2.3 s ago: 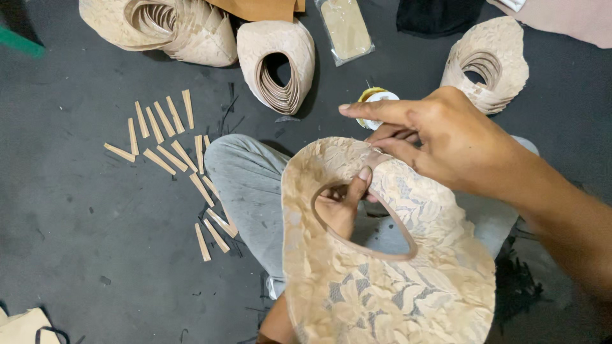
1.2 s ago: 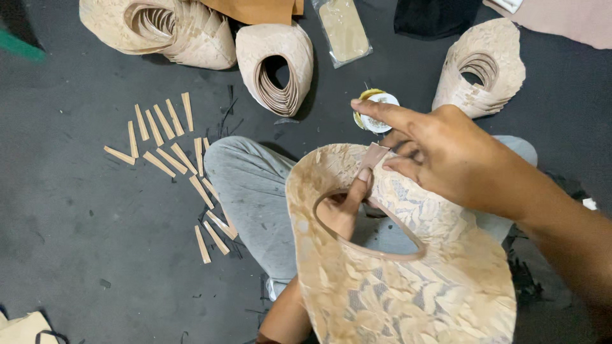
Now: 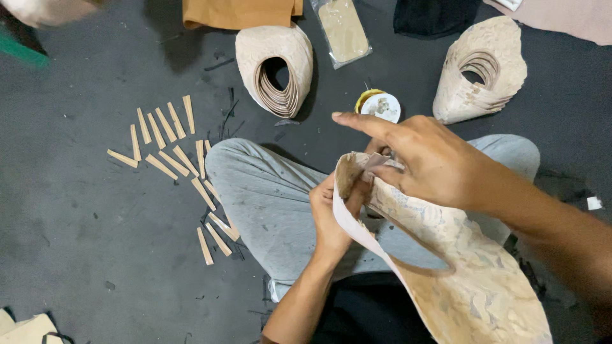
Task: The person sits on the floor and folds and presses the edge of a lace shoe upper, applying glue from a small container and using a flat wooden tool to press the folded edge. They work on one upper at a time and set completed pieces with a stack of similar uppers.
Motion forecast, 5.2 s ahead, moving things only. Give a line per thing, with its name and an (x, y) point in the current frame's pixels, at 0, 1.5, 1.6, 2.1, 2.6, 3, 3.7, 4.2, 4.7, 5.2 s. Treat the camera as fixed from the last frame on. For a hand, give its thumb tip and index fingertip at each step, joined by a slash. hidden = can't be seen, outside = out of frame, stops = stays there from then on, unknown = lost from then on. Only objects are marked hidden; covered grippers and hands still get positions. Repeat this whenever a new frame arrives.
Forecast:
beige lace shoe upper: (440, 258) (381, 159) (383, 147) (383, 162) (393, 159) (398, 164) (407, 161) (409, 150) (401, 166) (406, 164)
left hand: (367, 177)/(368, 171) (364, 179)/(367, 168) (368, 180)/(371, 175) (354, 168)/(355, 170) (358, 135)/(359, 149) (375, 139)/(378, 150) (395, 174)/(396, 172) (383, 168)/(384, 175) (349, 146)/(379, 164) (388, 172)/(387, 176)
right hand: (377, 171)/(335, 108) (392, 180)/(429, 101) (393, 180)/(428, 101) (427, 161)/(434, 110) (431, 186)/(458, 134) (410, 194)/(446, 137) (408, 185)/(439, 129) (412, 180)/(445, 126) (417, 174)/(418, 144) (409, 179)/(405, 152)

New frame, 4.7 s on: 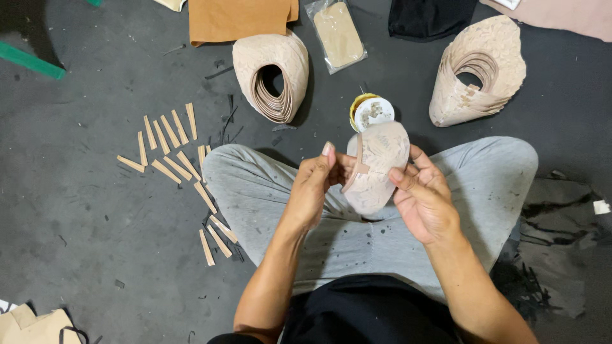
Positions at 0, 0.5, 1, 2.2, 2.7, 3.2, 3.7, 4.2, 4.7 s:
beige lace shoe upper: (377, 166) (387, 166) (588, 3) (488, 66) stops
beige lace shoe upper: (271, 66) (271, 66) (271, 66) (246, 65) (223, 103) (244, 191) (248, 193) (248, 193) (261, 193)
narrow tapered tan strip: (188, 166) (188, 166) (188, 166) (188, 166) (188, 166) (188, 166) (164, 168) (206, 163) (328, 164)
left hand: (327, 147)/(358, 165) (367, 172)/(367, 176) (274, 163)/(275, 150) (263, 120)/(253, 116) (210, 198)/(208, 187) (192, 170)/(189, 173) (167, 171)/(167, 173) (197, 192)/(195, 186) (243, 250)/(222, 237)
right hand: (395, 174)/(398, 145) (388, 179)/(387, 153) (508, 29)/(515, 4) (272, 98)/(264, 89) (270, 180)/(257, 184) (268, 249)/(255, 226) (296, 214)/(291, 191) (286, 200)/(278, 171) (320, 177)/(316, 161)

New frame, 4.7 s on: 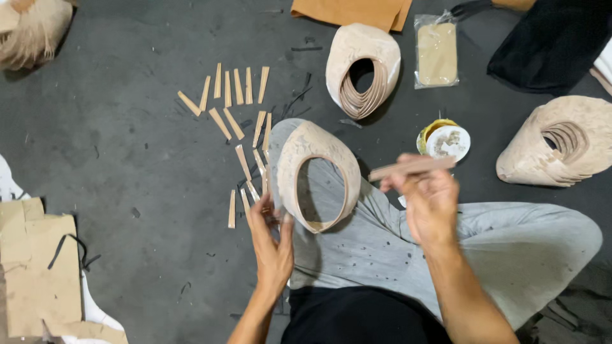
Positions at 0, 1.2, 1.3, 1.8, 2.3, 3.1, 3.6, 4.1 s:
beige lace shoe upper: (318, 172) (398, 177) (397, 177) (394, 178) (394, 179) (392, 181) (397, 179) (401, 173)
narrow tapered tan strip: (413, 167) (501, 161) (492, 159) (483, 160) (481, 160) (472, 165) (479, 167) (453, 158)
left hand: (286, 220)/(269, 200) (413, 187)/(402, 165) (413, 188)/(400, 163) (415, 191)/(399, 167) (415, 192)/(400, 167) (421, 197)/(401, 174) (428, 199)/(411, 179) (433, 198)/(423, 176)
right hand: (401, 177)/(402, 161) (478, 175)/(503, 134) (470, 175)/(491, 134) (461, 177)/(484, 134) (458, 177)/(481, 135) (449, 186)/(470, 143) (460, 183)/(553, 120) (444, 186)/(484, 118)

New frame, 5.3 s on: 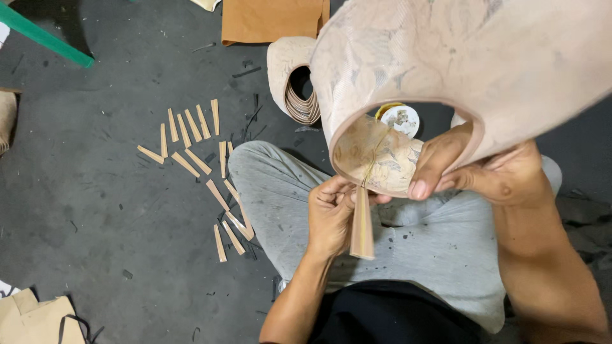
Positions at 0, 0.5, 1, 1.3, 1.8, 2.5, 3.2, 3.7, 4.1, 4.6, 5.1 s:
beige lace shoe upper: (449, 86) (441, 126) (371, 239) (373, 251) (396, 255) (398, 254) (396, 255) (393, 254) (397, 255) (407, 259) (412, 261)
narrow tapered tan strip: (361, 222) (378, 174) (371, 167) (372, 173) (374, 188) (361, 173) (357, 169) (361, 168) (363, 173) (369, 182) (365, 178)
left hand: (358, 190)/(369, 177) (359, 185)/(368, 185) (348, 180)/(357, 183) (349, 190)/(354, 188) (350, 186)/(358, 183) (354, 187)/(362, 182) (351, 187)/(358, 184) (355, 184)/(361, 182) (361, 186)/(365, 180) (363, 190)/(366, 178) (362, 192)/(366, 181)
right hand: (441, 178)/(434, 180) (448, 209)/(420, 183) (401, 151)/(385, 126) (379, 152)/(363, 127) (387, 200)/(388, 179) (385, 188)/(386, 171) (374, 180)/(377, 163) (375, 184)/(380, 169) (381, 188)/(390, 171) (383, 202)/(391, 186) (382, 190)/(385, 174)

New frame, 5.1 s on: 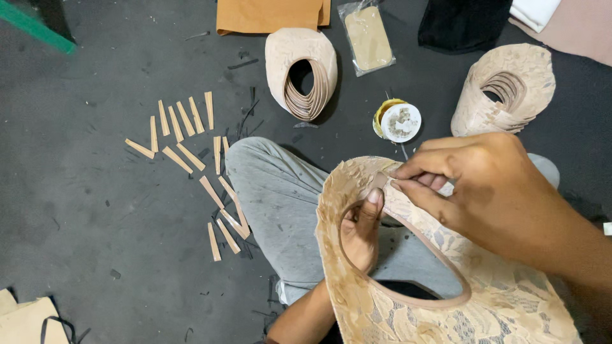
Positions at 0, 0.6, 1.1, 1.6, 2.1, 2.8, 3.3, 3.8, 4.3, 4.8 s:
beige lace shoe upper: (430, 268) (428, 266) (428, 263) (400, 166) (399, 182) (407, 176) (399, 179) (406, 161) (499, 127) (513, 88)
narrow tapered tan strip: (380, 181) (384, 171) (392, 167) hidden hidden hidden hidden hidden hidden hidden
left hand: (374, 194)/(377, 182) (382, 180)/(388, 177) (381, 181)/(385, 177) (357, 175)/(365, 174) (382, 189)/(384, 177) (373, 177)/(380, 178) (399, 191)/(400, 180) (387, 180)/(391, 178) (364, 170)/(370, 148) (297, 172)/(300, 158)
right hand: (404, 194)/(406, 178) (398, 188)/(395, 162) (388, 179)/(366, 114) (419, 178)/(429, 138) (412, 193)/(445, 117) (422, 180)/(453, 115) (419, 183)/(454, 120) (432, 184)/(458, 127) (528, 152)/outside (489, 95)/(512, 59)

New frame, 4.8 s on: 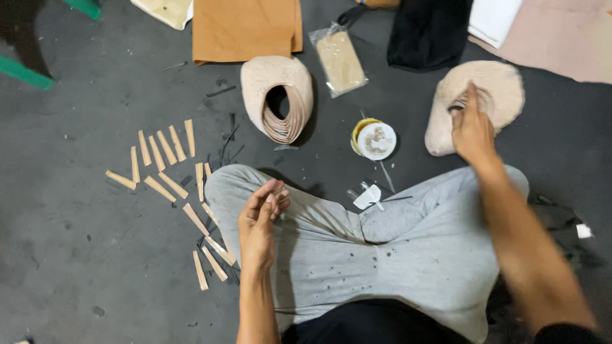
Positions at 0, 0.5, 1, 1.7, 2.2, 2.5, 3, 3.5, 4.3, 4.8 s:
beige lace shoe upper: (478, 100) (466, 96) stops
beige lace shoe upper: (276, 88) (276, 88) (273, 88) (273, 94) (274, 108) (276, 120) (231, 182) (312, 190) (326, 251) (333, 234)
left hand: (271, 197)/(274, 181) (260, 131)/(248, 125) (258, 126)/(253, 124) (299, 132)/(287, 117) (289, 139)/(282, 132) (287, 147)/(280, 139) (178, 230)/(204, 209) (248, 219)/(269, 216) (288, 211)/(282, 203) (288, 208)/(285, 201)
right hand: (457, 108)/(474, 73) (286, 136)/(275, 120) (275, 139)/(255, 115) (285, 88)/(311, 45) (290, 92)/(305, 67) (284, 103)/(298, 63) (302, 73)/(319, 39) (282, 164)/(284, 101) (302, 204)/(293, 140) (319, 190)/(305, 134)

